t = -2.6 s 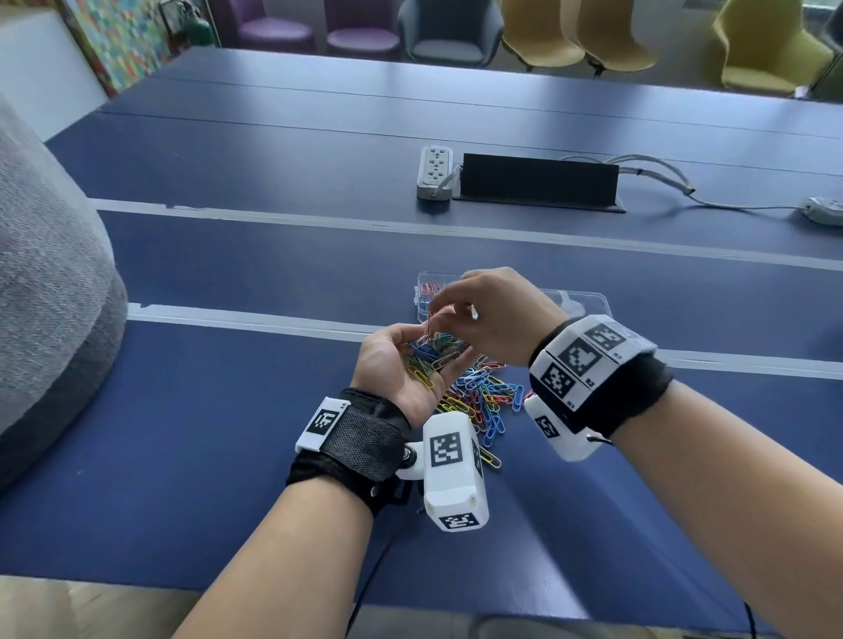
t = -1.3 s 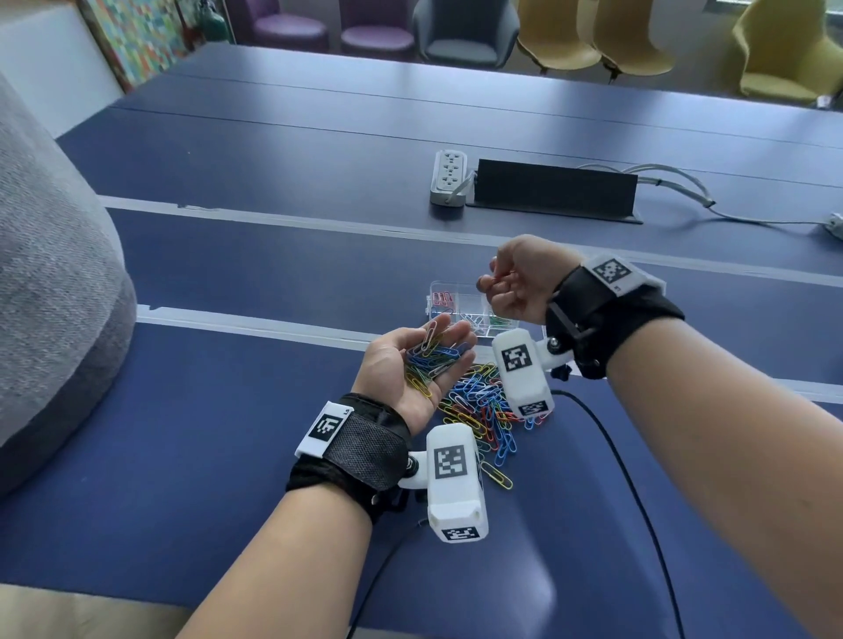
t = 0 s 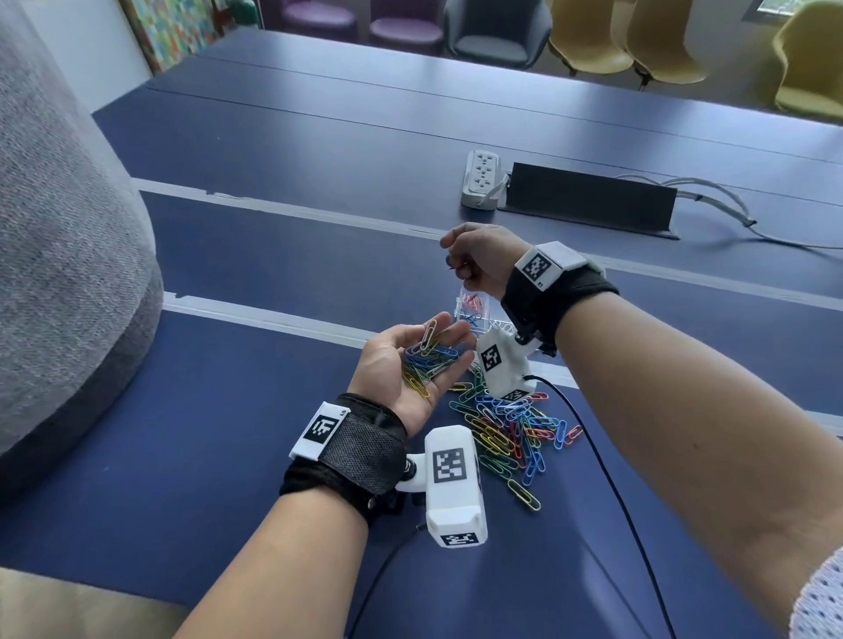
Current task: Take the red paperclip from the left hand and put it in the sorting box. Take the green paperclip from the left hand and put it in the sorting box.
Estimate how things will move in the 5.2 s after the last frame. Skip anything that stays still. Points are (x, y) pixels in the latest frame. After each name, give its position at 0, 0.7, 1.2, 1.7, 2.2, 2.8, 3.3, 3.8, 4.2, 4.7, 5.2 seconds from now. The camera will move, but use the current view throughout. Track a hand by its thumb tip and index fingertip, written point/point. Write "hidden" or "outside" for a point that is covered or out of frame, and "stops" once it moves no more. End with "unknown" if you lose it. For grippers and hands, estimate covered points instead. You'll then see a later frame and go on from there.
small bunch of colored paperclips: (427, 360) (444, 363) (453, 377) (459, 374) (456, 371) (456, 370) (456, 366) (454, 382) (461, 364) stops
left hand: (430, 328)/(456, 317) (445, 335)/(471, 321) (463, 335)/(487, 336) (467, 345)/(489, 332) (452, 334)/(485, 327) (449, 331)/(488, 327) (445, 328)/(487, 323) (444, 326)/(490, 332) (448, 329)/(488, 325) (464, 339)/(491, 323) (464, 345)/(491, 323)
right hand: (460, 258)/(447, 249) (475, 271)/(459, 270) (470, 358)/(459, 348) (486, 341)/(472, 338) (483, 366)/(468, 364) (475, 346)/(471, 343) (483, 331)/(467, 321) (444, 356)/(446, 359) (497, 324)/(489, 317) (476, 334)/(485, 339) (494, 334)/(485, 342)

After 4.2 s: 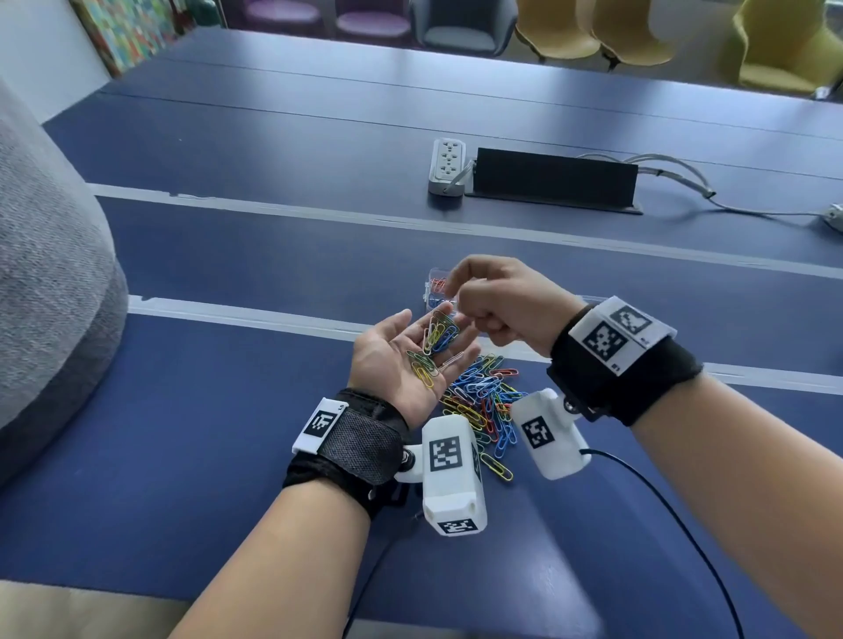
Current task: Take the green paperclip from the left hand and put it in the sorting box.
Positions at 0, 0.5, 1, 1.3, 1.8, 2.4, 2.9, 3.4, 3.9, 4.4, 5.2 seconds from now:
left hand: (414, 312)/(455, 307) (432, 321)/(457, 304) (432, 327)/(458, 304) (428, 328)/(454, 309) (424, 330)/(446, 309) (418, 327)/(440, 305) (421, 318)/(448, 303) (441, 323)/(464, 318) (440, 321)/(462, 318) (439, 323)/(463, 319) (446, 342)/(463, 305)
right hand: (460, 303)/(450, 296) (441, 314)/(450, 319) (458, 314)/(448, 321) (442, 333)/(434, 334) (490, 275)/(489, 273) (473, 272)/(463, 269) (458, 264)/(434, 264) (454, 334)/(438, 340) (454, 316)/(440, 320) (453, 327)/(439, 331) (460, 319)/(455, 324)

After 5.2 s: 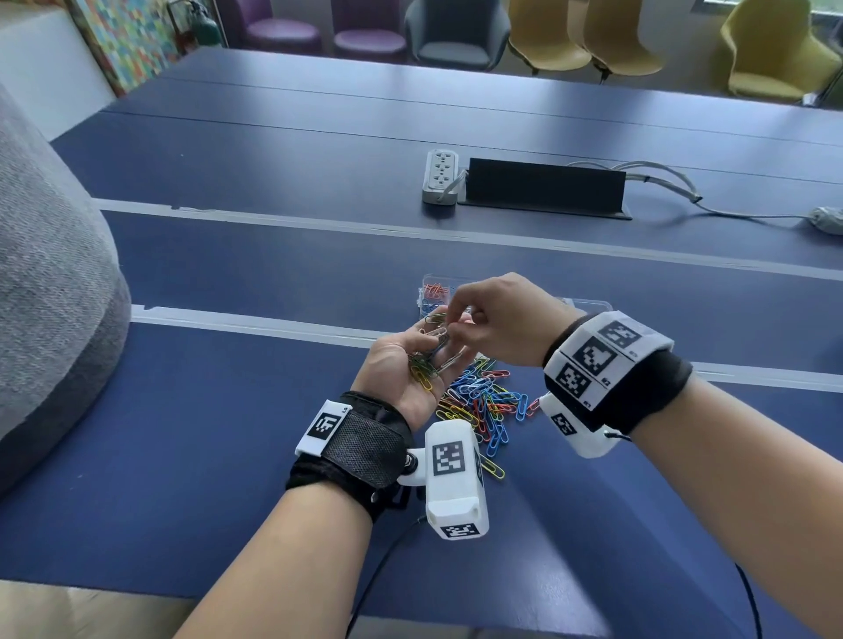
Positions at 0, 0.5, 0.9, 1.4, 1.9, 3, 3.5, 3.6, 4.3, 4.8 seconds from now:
small bunch of colored paperclips: (424, 361) (424, 362) (427, 354) (426, 362) (429, 350) (424, 348) (430, 348) (430, 348) (439, 352) (436, 358)
few yellow paperclips: hidden (440, 339) (489, 277) hidden hidden (488, 299) stops
left hand: (438, 344)/(454, 309) (430, 346)/(452, 305) (422, 319)/(456, 307) (417, 319)/(455, 314) (421, 328)/(453, 321) (417, 321)/(446, 314) (429, 329)/(455, 313) (430, 329)/(454, 313) (439, 331)/(464, 315) (436, 333)/(462, 321)
right hand: (451, 322)/(446, 327) (444, 328)/(441, 330) (495, 277)/(499, 274) (440, 367)/(420, 354) (459, 304)/(451, 304) (491, 281)/(481, 275) (495, 255)/(469, 260) (489, 257)/(466, 263) (468, 309)/(447, 307) (446, 369)/(445, 363)

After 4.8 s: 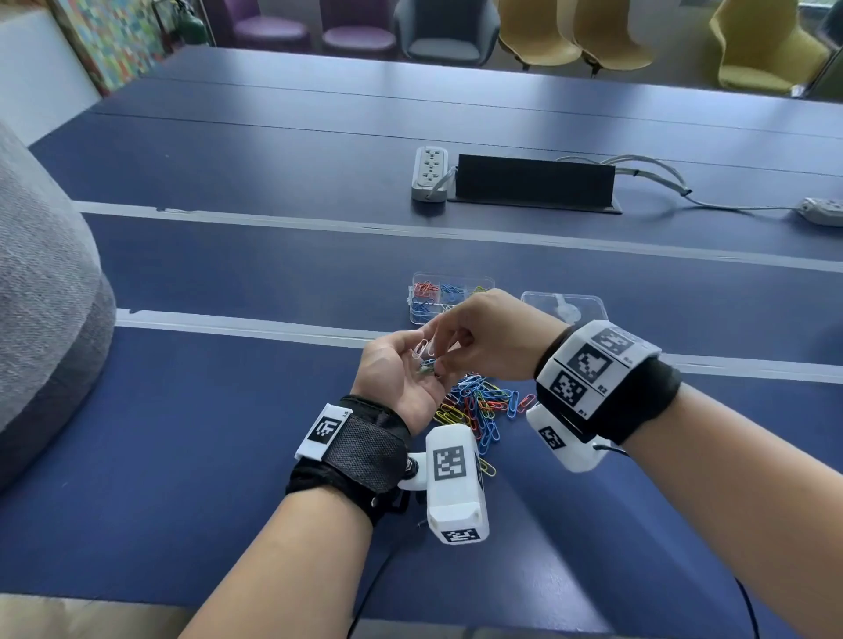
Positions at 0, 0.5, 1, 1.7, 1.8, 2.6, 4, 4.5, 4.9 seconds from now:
green paperclip: (428, 364) (467, 315) (472, 316) stops
left hand: (425, 331)/(451, 319) (422, 329)/(448, 314) (420, 328)/(445, 313) (420, 326)/(443, 313) (420, 325)/(443, 313) (418, 326)/(455, 321) (430, 350)/(440, 312) (409, 322)/(434, 312) (403, 317)/(435, 310)
right hand: (435, 367)/(434, 362) (472, 315)/(486, 304) (494, 278)/(478, 288) (481, 297)/(456, 284) (482, 302)/(456, 287) (445, 325)/(438, 330) (452, 318)/(455, 322) (464, 289)/(459, 296) (450, 281)/(439, 293)

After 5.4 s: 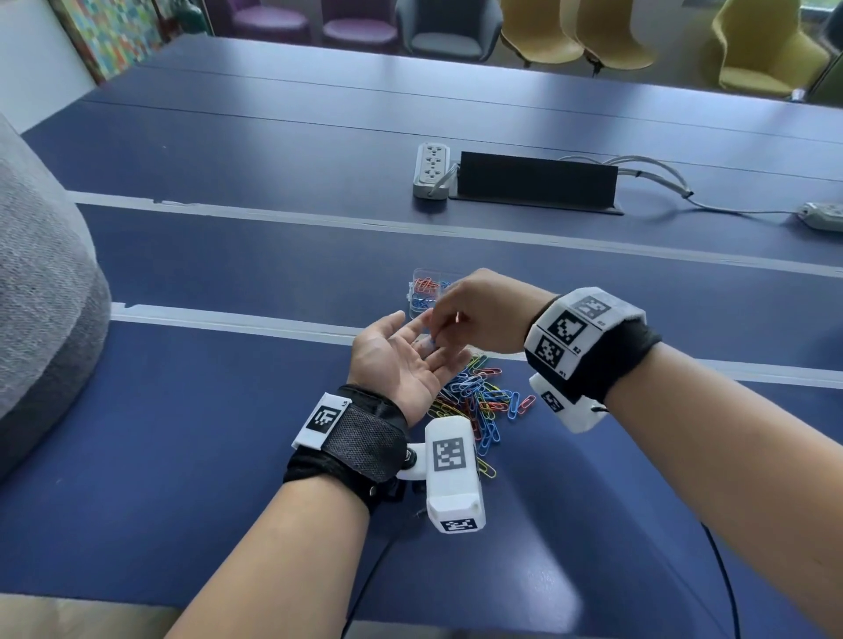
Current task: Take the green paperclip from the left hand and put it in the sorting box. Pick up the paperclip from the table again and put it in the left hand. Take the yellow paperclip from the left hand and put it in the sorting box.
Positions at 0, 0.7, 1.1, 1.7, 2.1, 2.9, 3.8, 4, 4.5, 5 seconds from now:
large pile of colored paperclips: (476, 399) (476, 399) (466, 392) (465, 361) (431, 366) (427, 353) (428, 355) (430, 352) stops
left hand: (408, 314)/(445, 312) (420, 337)/(409, 319) (444, 438)/(441, 352) (461, 369)/(467, 361) (425, 332)/(452, 337) (421, 319)/(459, 310) (425, 320)/(453, 308) (431, 320)/(457, 308) (430, 319)/(453, 310) (428, 319)/(448, 308)
right hand: (442, 337)/(432, 342) (473, 388)/(475, 326) (457, 432)/(467, 354) (459, 365)/(463, 369) (442, 349)/(437, 351) (460, 342)/(437, 335) (452, 345)/(441, 345) (459, 321)/(446, 331) (447, 331)/(462, 340) (443, 322)/(460, 333)

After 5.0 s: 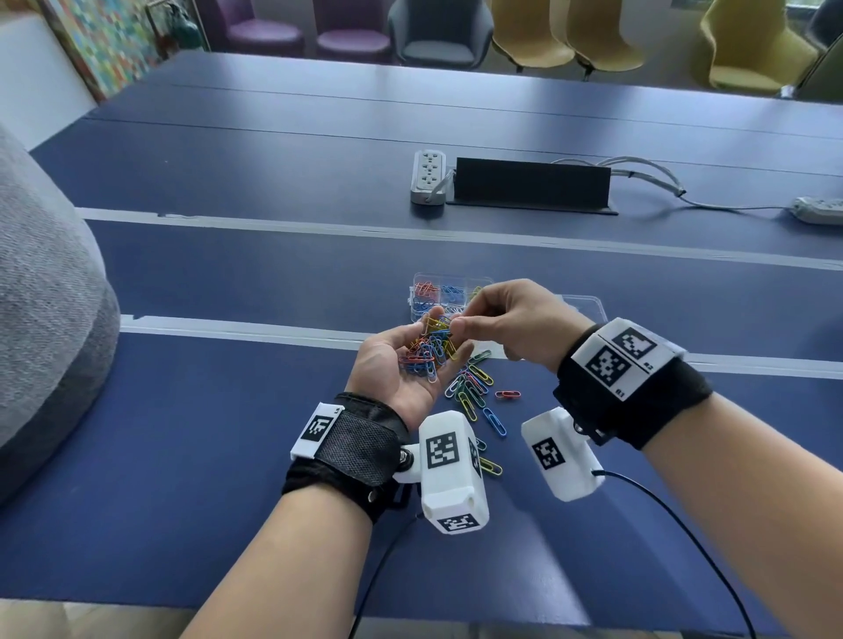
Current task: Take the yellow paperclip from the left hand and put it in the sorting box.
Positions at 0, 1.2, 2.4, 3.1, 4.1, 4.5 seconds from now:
large pile of colored paperclips: (428, 349) (397, 348) (421, 361) (426, 353) (414, 344) (416, 353)
left hand: (429, 321)/(449, 310) (397, 322)/(414, 308) (413, 325)/(437, 317) (410, 322)/(446, 311) (401, 319)/(435, 303) (403, 320)/(433, 306)
right hand: (444, 324)/(461, 334) (439, 283)/(415, 288) (416, 338)/(410, 337) (453, 294)/(444, 297) (410, 283)/(417, 289) (408, 326)/(398, 326)

